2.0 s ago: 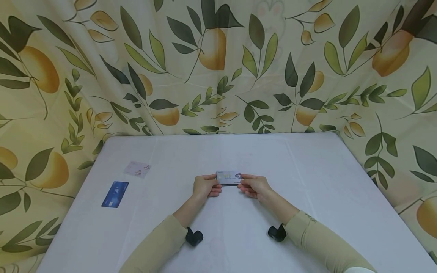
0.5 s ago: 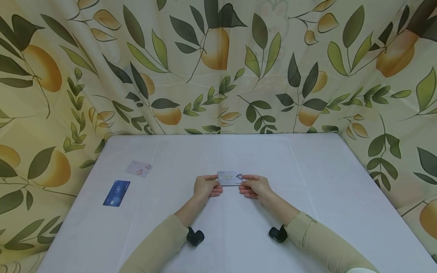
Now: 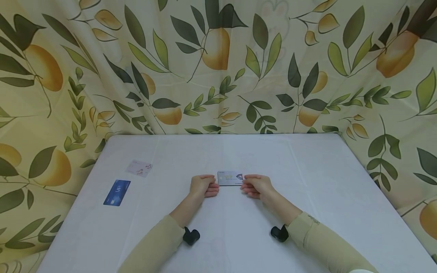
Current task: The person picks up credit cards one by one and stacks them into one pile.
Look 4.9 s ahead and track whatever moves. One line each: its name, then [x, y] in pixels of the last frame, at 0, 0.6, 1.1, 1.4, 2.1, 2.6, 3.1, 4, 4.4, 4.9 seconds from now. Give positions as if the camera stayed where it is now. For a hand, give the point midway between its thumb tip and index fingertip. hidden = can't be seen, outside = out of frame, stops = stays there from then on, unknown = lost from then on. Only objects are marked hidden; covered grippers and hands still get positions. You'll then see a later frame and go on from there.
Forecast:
left hand: [222, 178] [189, 176] [150, 174] [131, 175] [104, 177] [102, 178] [100, 181] [105, 184] [105, 185] [109, 186]
right hand: [252, 178] [242, 178] [221, 180] [210, 181] [176, 184] [161, 179] [148, 184] [145, 186] stops

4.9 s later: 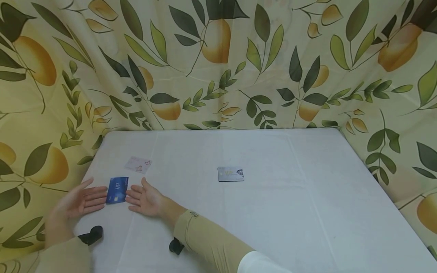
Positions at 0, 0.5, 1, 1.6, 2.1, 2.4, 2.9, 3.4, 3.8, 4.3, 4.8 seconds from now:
blue VIP credit card: [117, 190] [117, 191] [120, 190] [127, 187] [138, 179] [146, 175] [161, 170] [183, 175] [195, 182] [202, 187] [209, 175]
left hand: [108, 184] [116, 187] [119, 191] [126, 188] [138, 182] [146, 177] [159, 171] [181, 175] [193, 180] [201, 182] [205, 176]
right hand: [145, 183] [146, 182] [151, 179] [158, 173] [167, 167] [175, 163] [188, 159] [206, 162] [215, 174] [222, 180] [230, 173]

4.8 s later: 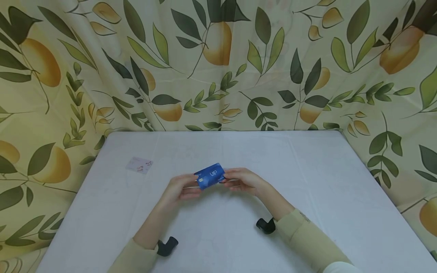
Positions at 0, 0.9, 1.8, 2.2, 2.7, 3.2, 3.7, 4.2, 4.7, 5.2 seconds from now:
blue VIP credit card: [210, 176] [226, 173] [232, 174] stops
left hand: [206, 177] [223, 174] [228, 175] [228, 174] [228, 174] [228, 175] [228, 175] [227, 175] [226, 174] [206, 166]
right hand: [231, 175] [247, 176] [251, 177] [251, 176] [251, 175] [251, 176] [251, 176] [251, 176] [253, 175] [247, 170]

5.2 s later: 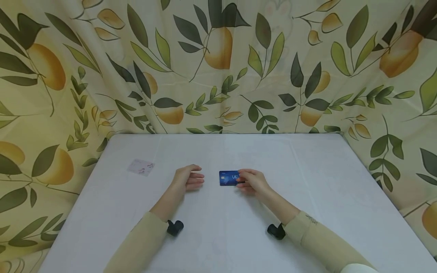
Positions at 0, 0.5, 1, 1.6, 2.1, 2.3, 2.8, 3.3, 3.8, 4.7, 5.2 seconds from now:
pale pink floral credit card: [141, 168] [141, 168] [141, 168] [141, 168] [141, 168] [141, 168] [144, 169] [146, 169] [148, 169] [149, 169] [152, 171]
left hand: [207, 168] [174, 157] [141, 152] [130, 153] [128, 155] [127, 155] [131, 157] [132, 159] [135, 158] [139, 161] [146, 168]
right hand: [247, 172] [227, 169] [205, 164] [184, 163] [176, 163] stops

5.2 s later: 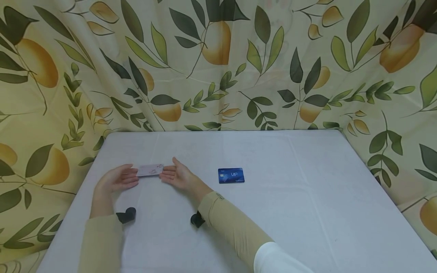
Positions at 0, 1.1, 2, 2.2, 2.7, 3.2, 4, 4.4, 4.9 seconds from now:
pale pink floral credit card: [150, 170] [157, 168] [170, 168] [174, 168] [187, 168] [203, 169] [225, 170] [231, 171] [232, 174]
left hand: [144, 166] [151, 170] [164, 170] [168, 170] [181, 172] [199, 172] [221, 173] [228, 174] [229, 176]
right hand: [177, 163] [177, 168] [190, 169] [195, 169] [208, 169] [224, 170] [245, 173] [252, 173] [252, 176]

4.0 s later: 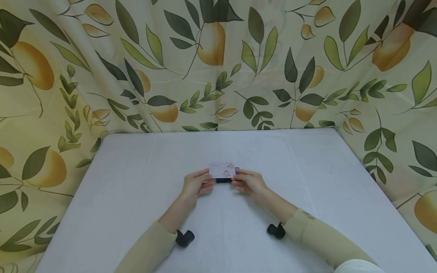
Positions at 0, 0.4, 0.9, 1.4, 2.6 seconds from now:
left hand: [218, 173] [225, 173] stops

